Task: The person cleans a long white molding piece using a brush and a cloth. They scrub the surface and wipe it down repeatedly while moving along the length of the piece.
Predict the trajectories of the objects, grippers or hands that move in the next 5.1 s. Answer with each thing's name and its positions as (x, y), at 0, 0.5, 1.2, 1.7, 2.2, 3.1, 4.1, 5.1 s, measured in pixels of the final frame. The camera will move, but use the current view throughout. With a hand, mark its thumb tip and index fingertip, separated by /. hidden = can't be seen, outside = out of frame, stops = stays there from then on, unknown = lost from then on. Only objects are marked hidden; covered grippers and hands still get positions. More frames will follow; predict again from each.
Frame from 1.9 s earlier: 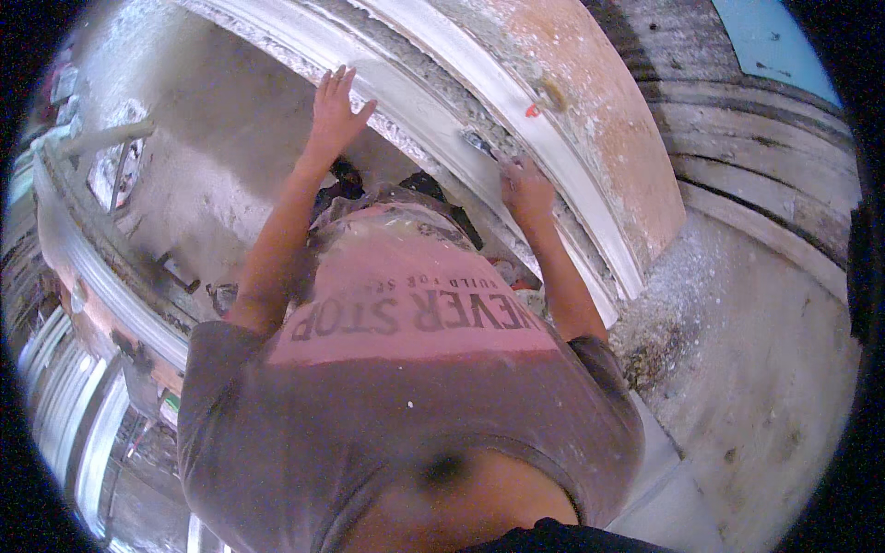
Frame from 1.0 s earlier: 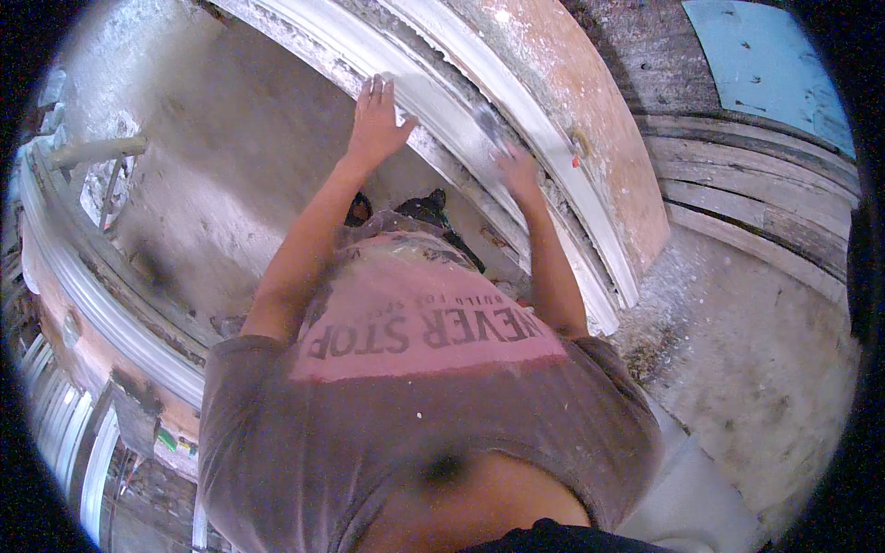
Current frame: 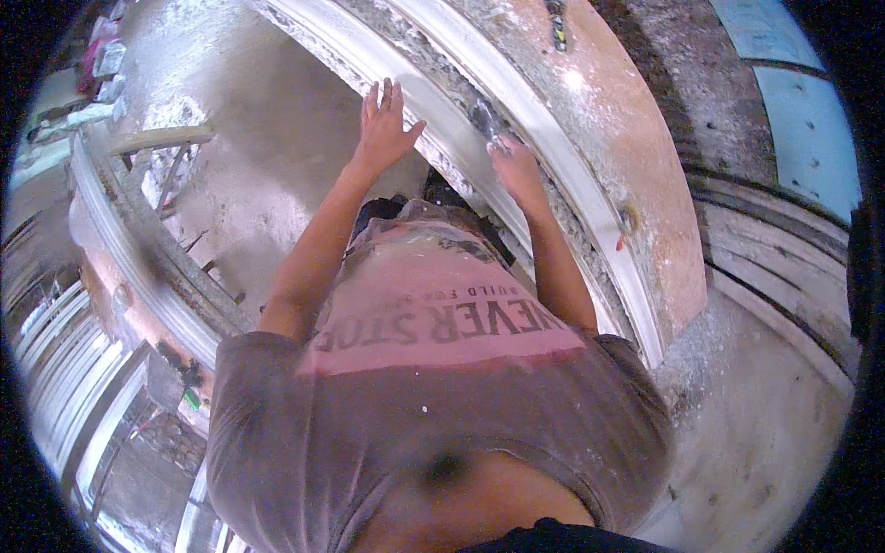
small dark brush: (485, 122) (428, 67) (349, 4) outside outside outside outside outside
left hand: (421, 125)/(394, 85) (389, 96)/(363, 60) (306, 43)/(284, 22) (280, 14)/outside outside outside outside outside
right hand: (490, 149)/(499, 137) (433, 91)/(442, 82) (363, 14)/(362, 3) (358, 9)/outside (338, 1)/outside outside outside outside

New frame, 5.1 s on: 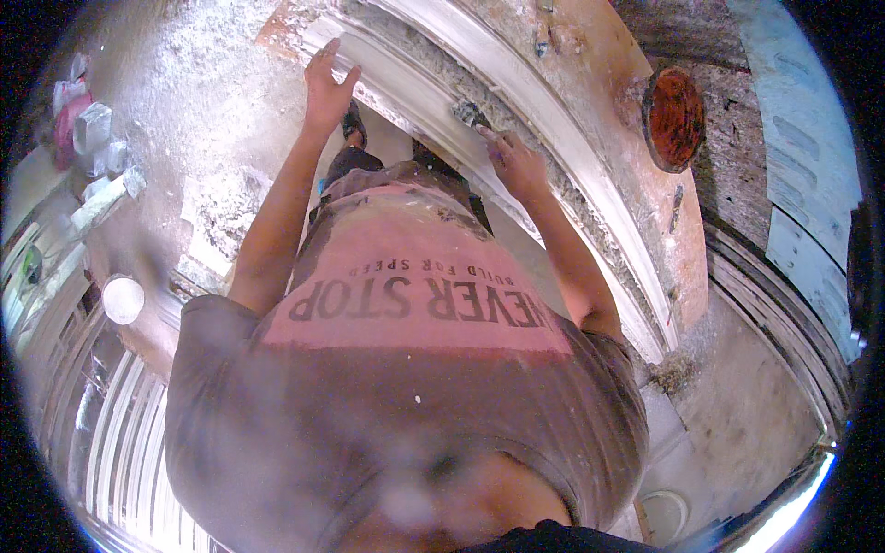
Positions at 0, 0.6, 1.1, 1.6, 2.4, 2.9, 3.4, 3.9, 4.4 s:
small dark brush: (473, 119) (361, 36) (441, 89) (401, 62) (442, 55) (392, 42) outside (408, 58) (363, 25)
left hand: (359, 70)/(337, 40) (342, 75)/(328, 42) (335, 75)/(329, 43) (329, 69)/(321, 41) (292, 49)/(303, 35) (307, 43)/(320, 38) (322, 10)/(335, 2) (386, 62)/(395, 49) (334, 28)/(347, 19)
right hand: (493, 155)/(488, 136) (383, 54)/(386, 43) (463, 114)/(454, 101) (425, 85)/(406, 68) (443, 75)/(451, 74) (397, 59)/(407, 58) (353, 63)/(379, 46) (452, 187)/(456, 179) (448, 191)/(450, 184)

